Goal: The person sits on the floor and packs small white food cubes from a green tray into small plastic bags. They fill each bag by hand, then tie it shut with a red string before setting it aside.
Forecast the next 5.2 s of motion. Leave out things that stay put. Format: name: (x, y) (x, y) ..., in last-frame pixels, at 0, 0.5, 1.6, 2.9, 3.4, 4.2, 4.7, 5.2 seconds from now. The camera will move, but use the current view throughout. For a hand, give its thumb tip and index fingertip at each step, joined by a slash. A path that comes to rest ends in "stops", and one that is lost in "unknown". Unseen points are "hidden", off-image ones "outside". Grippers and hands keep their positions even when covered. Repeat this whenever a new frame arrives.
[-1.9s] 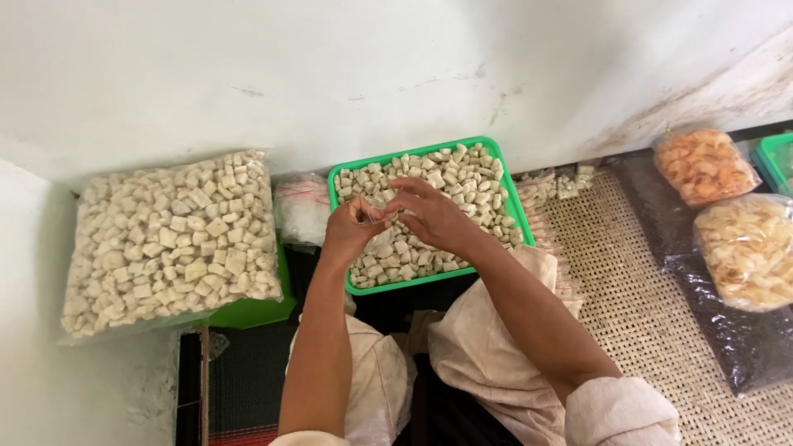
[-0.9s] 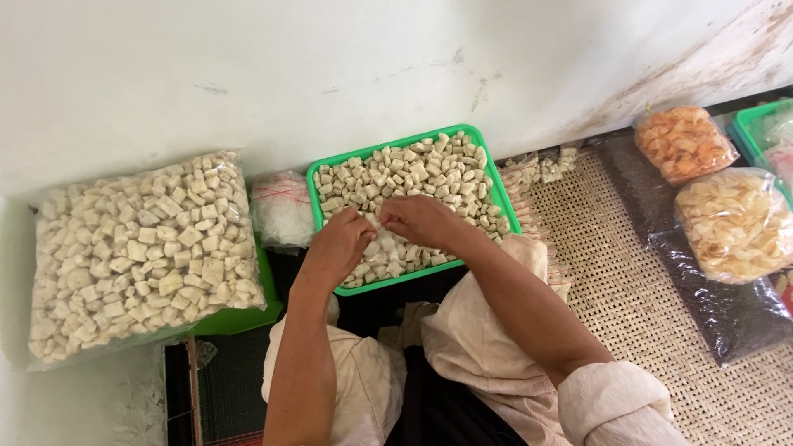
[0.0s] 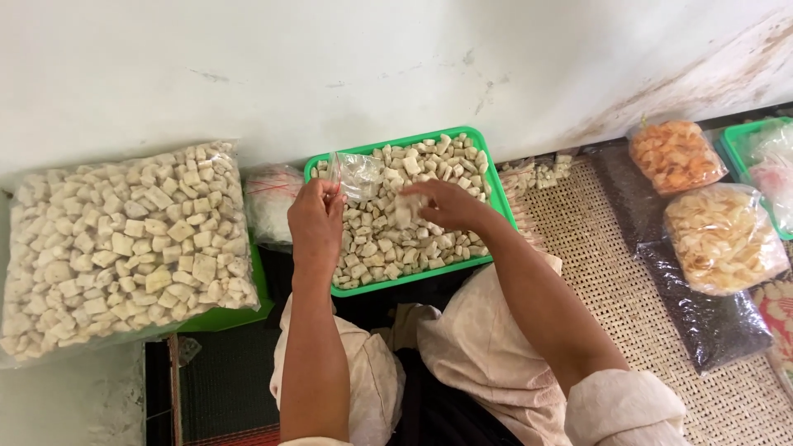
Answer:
small clear zip bag with red strip: (354, 175) (353, 185) (373, 201) (381, 199) (388, 176) (395, 186) (396, 183) (390, 188)
small white food cube: hidden (414, 168) (371, 186) (383, 215) (380, 194) (383, 191) (384, 188) (378, 192)
left hand: (344, 198)/(336, 192) (339, 199)/(339, 196) (362, 203)/(364, 203) (360, 197)/(361, 198) (378, 211)/(371, 193) (376, 204)/(372, 187) (382, 206)/(376, 191) (385, 204)/(377, 199)
right hand: (420, 215)/(399, 193) (424, 174)/(413, 162) (377, 190)/(376, 179) (392, 213)/(390, 203) (389, 195)/(394, 186) (388, 215)/(395, 208) (385, 200)/(386, 175) (381, 200)/(376, 172)

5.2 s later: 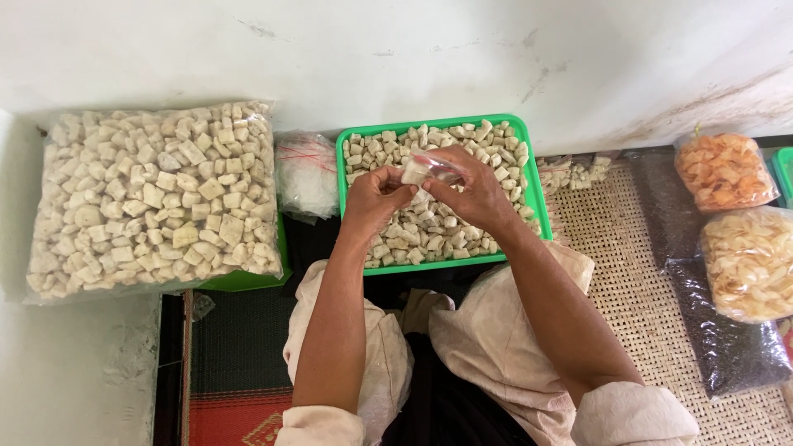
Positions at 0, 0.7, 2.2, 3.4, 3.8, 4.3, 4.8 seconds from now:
small clear zip bag with red strip: (429, 170) (429, 174) (426, 178) (422, 184) (422, 186) (420, 198) (417, 193)
small white food cube: (415, 172) (411, 181) (419, 197) (422, 200) (421, 200) stops
left hand: (420, 185)/(412, 180) (427, 190)/(417, 158) (404, 182)/(407, 170) (404, 182)/(413, 175) (404, 186)/(410, 179) (417, 181)/(407, 182) (397, 174)/(401, 171)
right hand: (419, 181)/(417, 151) (425, 180)/(430, 173) (428, 197)/(430, 159) (435, 199)/(430, 189) (433, 198)/(430, 189) (431, 204)/(423, 190) (431, 202)/(421, 189)

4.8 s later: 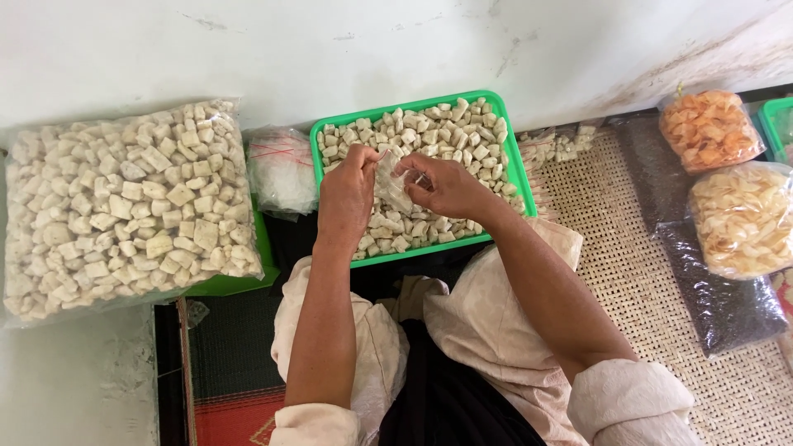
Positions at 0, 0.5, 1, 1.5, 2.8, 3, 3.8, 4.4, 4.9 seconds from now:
small clear zip bag with red strip: (393, 181) (393, 178) (391, 180) (391, 176) (399, 167) (397, 166) (380, 160) (387, 161) (396, 179)
small white food cube: (394, 193) (394, 189) (395, 191) (394, 189) (400, 177) (397, 178) (380, 174) (383, 170) (389, 188)
small white food cube: hidden hidden hidden hidden hidden hidden (474, 143) (453, 148) (433, 142)
left hand: (370, 164)/(374, 159) (383, 176)/(374, 173) (367, 172)/(375, 163) (374, 174)/(369, 153) (374, 168)/(378, 158) (374, 164)/(375, 159) (361, 162)/(361, 161) (363, 159)/(369, 157) (382, 173)/(393, 170)
right hand: (409, 189)/(397, 177) (410, 184)/(398, 169) (412, 186)/(401, 170) (414, 186)/(403, 167) (415, 184)/(409, 162) (416, 188)/(414, 172) (475, 157)/(470, 131) (457, 154)/(446, 137) (440, 151)/(446, 124)

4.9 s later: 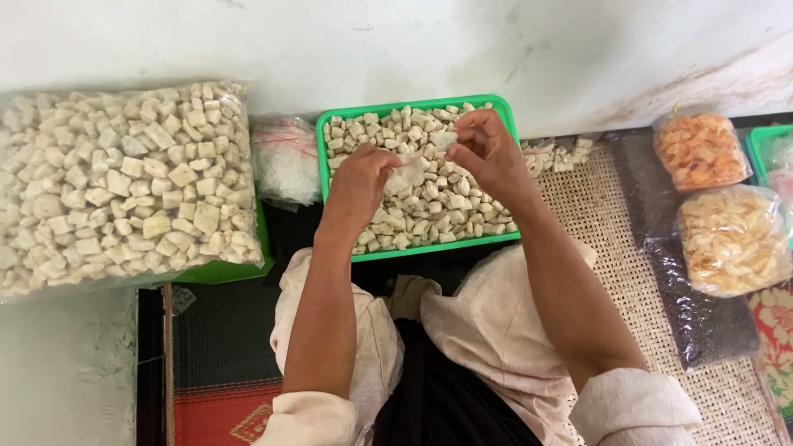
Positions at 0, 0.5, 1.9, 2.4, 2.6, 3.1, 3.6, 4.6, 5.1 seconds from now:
small clear zip bag with red strip: (404, 175) (413, 178) (413, 179) (414, 185) (418, 193) (420, 198) (417, 195) (420, 181) (422, 190)
small white food cube: (444, 140) (414, 164) hidden hidden hidden hidden hidden hidden hidden
left hand: (390, 168)/(402, 166) (405, 180)/(407, 179) (415, 193)/(404, 154) (418, 198)/(423, 180) (417, 202)/(420, 175) (411, 206)/(422, 179) (407, 200)/(417, 181) (406, 196)/(416, 175) (415, 209)/(426, 181)
right hand: (450, 150)/(458, 123) (422, 166)/(424, 157) (432, 164)/(426, 163) (427, 189)/(418, 178) (427, 194)/(419, 186) (429, 205)/(422, 195) (438, 199)/(426, 199) (444, 187)/(440, 183) (450, 188)/(441, 195)

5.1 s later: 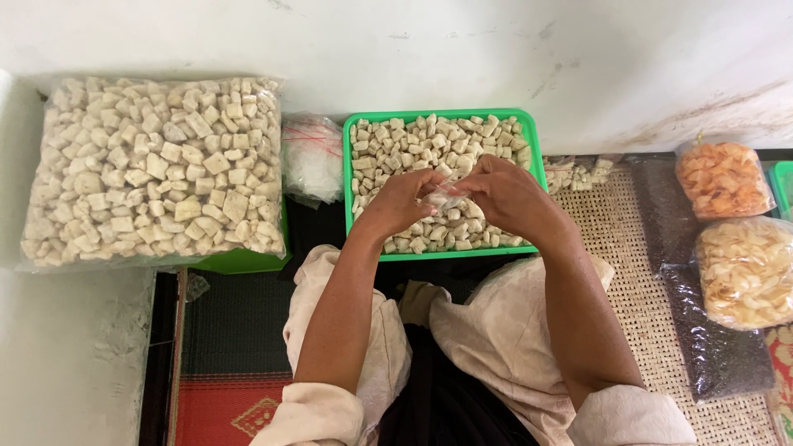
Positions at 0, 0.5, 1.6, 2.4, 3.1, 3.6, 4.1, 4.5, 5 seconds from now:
small clear zip bag with red strip: (444, 193) (438, 188) (419, 198) (389, 141) (389, 138) (402, 139) (402, 153) (421, 168) (417, 172)
small white food cube: hidden hidden hidden hidden hidden hidden (435, 170) (423, 149) (416, 159)
left hand: (434, 212)/(447, 186) (441, 209)/(444, 185) (413, 190)/(417, 182) (366, 148)/(367, 143) (366, 142)/(367, 140) (382, 142)/(382, 140) (384, 149)/(387, 148) (410, 167)/(412, 161) (406, 171)/(403, 166)
right hand: (473, 194)/(462, 200) (458, 198)/(458, 190) (436, 200)/(436, 193) (419, 204)/(401, 171) (487, 159)/(480, 156) (444, 171)/(445, 168) (440, 171)/(445, 163) (428, 152)/(431, 141) (425, 159)/(418, 155)

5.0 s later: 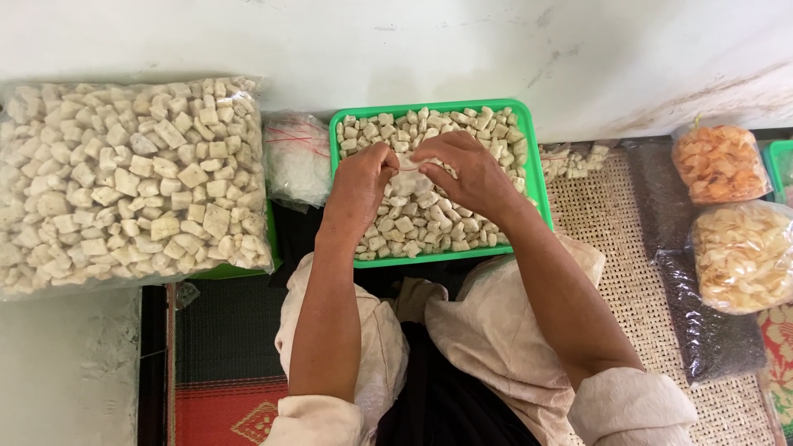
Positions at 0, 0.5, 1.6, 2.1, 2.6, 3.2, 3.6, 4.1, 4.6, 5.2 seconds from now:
small clear zip bag with red strip: (410, 176) (411, 173) (415, 170) (418, 173) (418, 176) (421, 180) (418, 189) (392, 143) (374, 129) (380, 135)
left hand: (398, 175)/(395, 170) (402, 167)/(399, 164) (404, 182)/(402, 131) (408, 185)/(401, 128) (413, 190)/(408, 130) (418, 172)/(429, 136) (414, 178)/(414, 173) (374, 150)/(369, 151) (355, 139)/(348, 141) (358, 141)/(356, 143)
right hand: (419, 164)/(411, 159) (425, 177)/(425, 161) (424, 176)/(420, 148) (425, 170)/(424, 149) (425, 180)/(422, 169) (429, 171)/(429, 170) (424, 178)/(420, 174) (476, 183)/(472, 173) (470, 203)/(448, 175) (480, 158)/(474, 137)

